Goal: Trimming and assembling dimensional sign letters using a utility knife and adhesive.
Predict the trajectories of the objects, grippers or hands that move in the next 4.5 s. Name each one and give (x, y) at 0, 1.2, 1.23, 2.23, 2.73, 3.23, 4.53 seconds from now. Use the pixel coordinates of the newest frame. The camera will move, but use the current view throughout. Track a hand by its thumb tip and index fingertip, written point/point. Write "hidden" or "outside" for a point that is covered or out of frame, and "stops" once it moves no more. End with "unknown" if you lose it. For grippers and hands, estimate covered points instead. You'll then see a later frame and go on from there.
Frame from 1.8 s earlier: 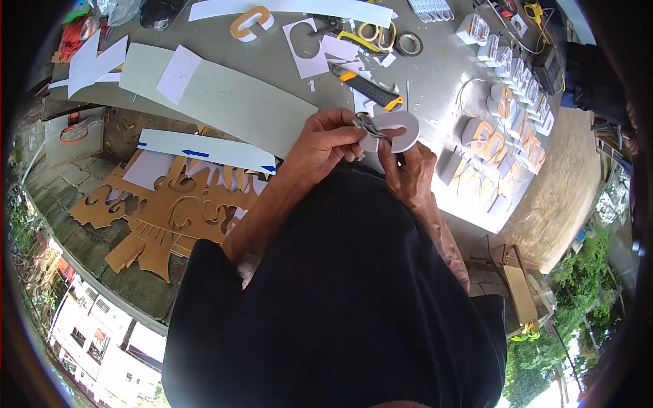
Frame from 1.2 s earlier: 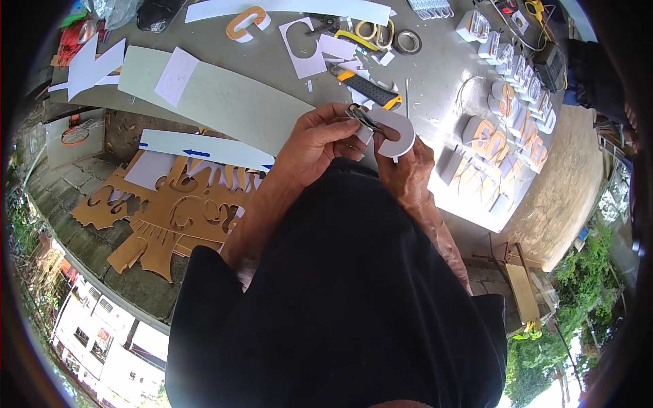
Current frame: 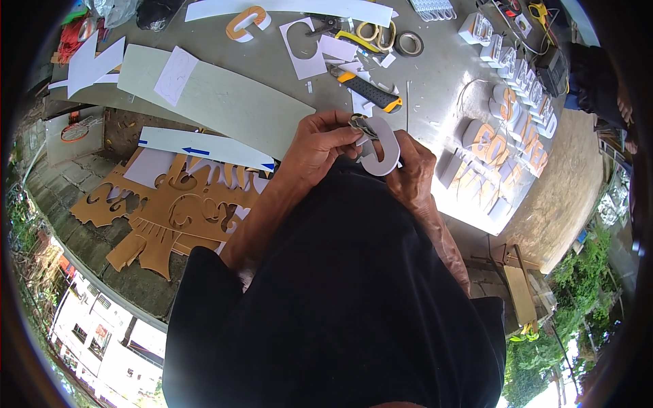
white letter C cutout: (382, 146) (379, 140) (381, 143) (367, 122) (361, 118) (352, 124) (375, 109)
folded dark sandpaper: (364, 128) (366, 127) (367, 128) (390, 148) (354, 116) (365, 129) (362, 115)
left hand: (354, 129)/(360, 119) (349, 125)/(356, 117) (351, 127)/(358, 119) (338, 111)/(347, 100) (338, 114)/(350, 103) (339, 119)/(354, 111) (351, 121)/(347, 121)
right hand: (382, 153)/(382, 145) (380, 153)/(384, 146) (380, 152)/(384, 145) (381, 146)/(385, 133) (376, 138)/(378, 122) (371, 143)/(375, 132) (370, 129)/(372, 130)

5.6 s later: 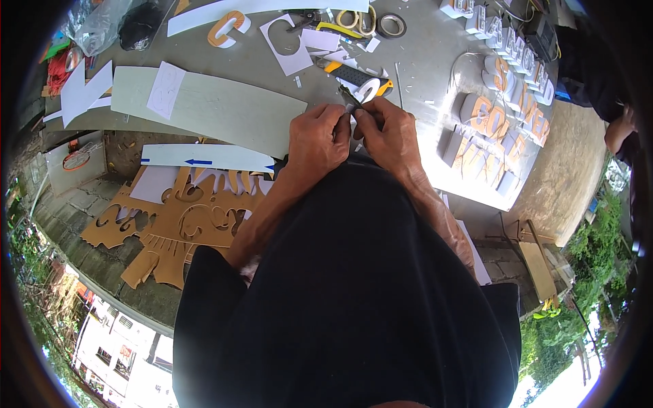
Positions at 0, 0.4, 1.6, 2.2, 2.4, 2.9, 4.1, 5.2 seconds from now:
white letter C cutout: (364, 94) (366, 99) (358, 95) (368, 93) (357, 88) (349, 82) (370, 111) (337, 101)
folded dark sandpaper: (351, 100) (353, 104) (387, 111) (390, 121) (405, 111) (416, 105) (398, 82) (398, 101)
left hand: (343, 115)/(343, 112) (344, 118)/(342, 117) (340, 113)/(340, 115) (344, 113)/(345, 106) (339, 108)/(344, 104) (333, 105)/(342, 104) (346, 126)/(343, 129) (349, 99)/(354, 82)
right hand: (360, 115)/(362, 118) (360, 116)/(362, 121) (393, 125)/(391, 118) (391, 133)/(389, 105) (399, 129)/(404, 101) (417, 112)/(412, 95) (382, 98)/(392, 81) (403, 100)/(387, 88)

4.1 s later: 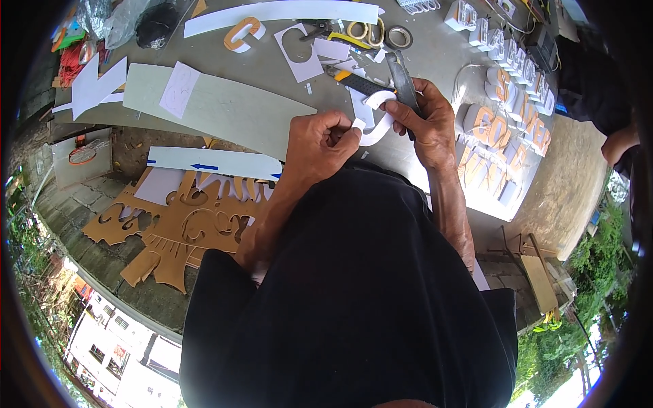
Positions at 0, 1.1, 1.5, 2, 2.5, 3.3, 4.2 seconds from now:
white letter C cutout: (377, 117) (346, 107) (348, 109) (347, 107) (353, 107) stops
folded dark sandpaper: (403, 90) (403, 108) (394, 136) (390, 121) (389, 129) (385, 104) (380, 122)
left hand: (354, 132)/(351, 135) (358, 105)/(362, 90) (357, 106)/(363, 98) (357, 107)/(357, 102) (361, 104)/(366, 96) (358, 112)/(365, 102) (365, 113)/(365, 110)
right hand: (388, 105)/(397, 89) (408, 106)/(393, 96) (396, 117)/(380, 108) (381, 126)/(387, 110) (389, 126)/(391, 120) (383, 125)/(390, 115) (398, 113)/(402, 105)

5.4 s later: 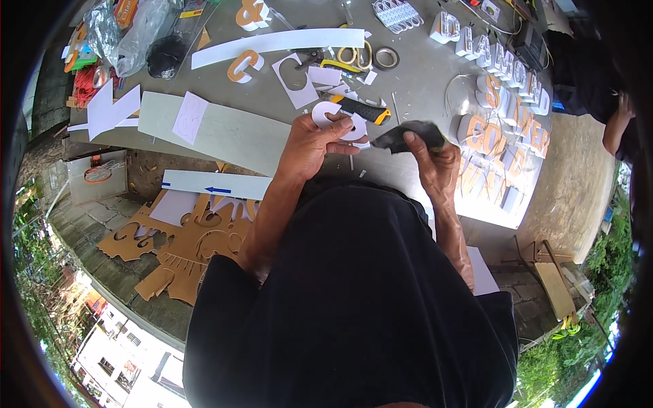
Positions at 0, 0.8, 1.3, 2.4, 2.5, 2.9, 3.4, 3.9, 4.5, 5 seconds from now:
white letter C cutout: (339, 121) (360, 104) (365, 118) (360, 107) (350, 104) (362, 107) (340, 104) (282, 124) (269, 133) (272, 131)
folded dark sandpaper: (408, 137) (391, 129) (386, 126) (383, 126) (383, 138) (382, 126) (377, 139) (402, 147) stops
yellow and black utility knife: (361, 108) (361, 108) (361, 108) (361, 108) (361, 108) (361, 108) (361, 108) (358, 108) (324, 131) (302, 135)
left hand: (347, 122)/(352, 116) (371, 111)/(371, 105) (376, 124)/(375, 120) (372, 125)/(372, 120) (367, 122)/(367, 118) (373, 125)/(372, 120) (352, 115)/(352, 110) (288, 125)/(291, 125) (287, 146)/(255, 132) (285, 142)/(262, 130)
right hand: (401, 140)/(403, 127) (390, 117)/(389, 96) (387, 137)/(386, 112) (385, 137)/(386, 107) (384, 150)/(384, 119) (387, 139)/(388, 109) (381, 144)/(381, 117) (378, 125)/(384, 104) (337, 140)/(335, 127) (313, 145)/(320, 136)

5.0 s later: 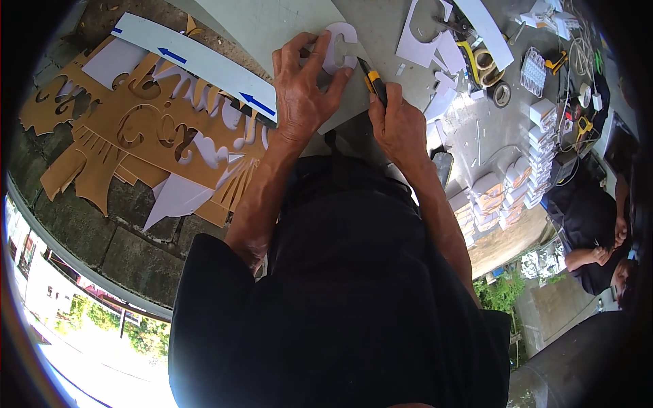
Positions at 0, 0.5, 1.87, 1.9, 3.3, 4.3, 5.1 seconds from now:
white letter C cutout: (340, 48) (340, 47) (343, 52) (342, 52) (344, 52) (346, 67) (354, 51)
yellow and black utility knife: (377, 85) (376, 83) (384, 84) (383, 83) (368, 67) (396, 80) (395, 95)
left hand: (343, 71)/(331, 37) (343, 72)/(331, 36) (350, 73)/(334, 38) (349, 73)/(334, 38) (348, 75)/(337, 39) (348, 94)/(340, 46) (331, 69)/(342, 47)
right hand: (371, 99)/(386, 96) (372, 98)/(384, 92) (381, 96)/(394, 95) (380, 94)/(393, 92) (370, 85)/(383, 85) (390, 91)/(402, 94) (390, 102)/(404, 102)

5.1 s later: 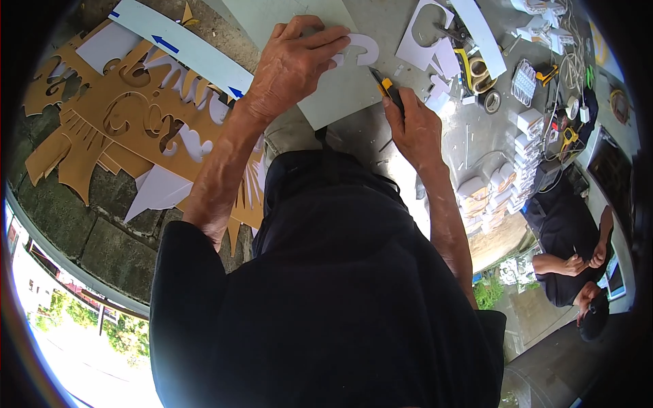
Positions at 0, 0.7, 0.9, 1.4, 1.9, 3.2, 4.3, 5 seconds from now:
yellow and black utility knife: (392, 94) (376, 90) (375, 89) (369, 91) (369, 101) (361, 81) (396, 117) (460, 117)
left hand: (332, 64)/(345, 44) (328, 59)/(349, 44) (328, 59)/(349, 43) (328, 59)/(348, 43) (328, 60)/(346, 45) (328, 60)/(348, 38) (326, 58)/(336, 27) (343, 60)/(348, 30)
right hand: (386, 101)/(400, 102) (373, 100)/(386, 102) (372, 100)/(387, 102) (365, 103)/(379, 108) (363, 112)/(377, 116) (357, 91)/(373, 96) (388, 124)/(397, 131) (457, 128)/(463, 128)

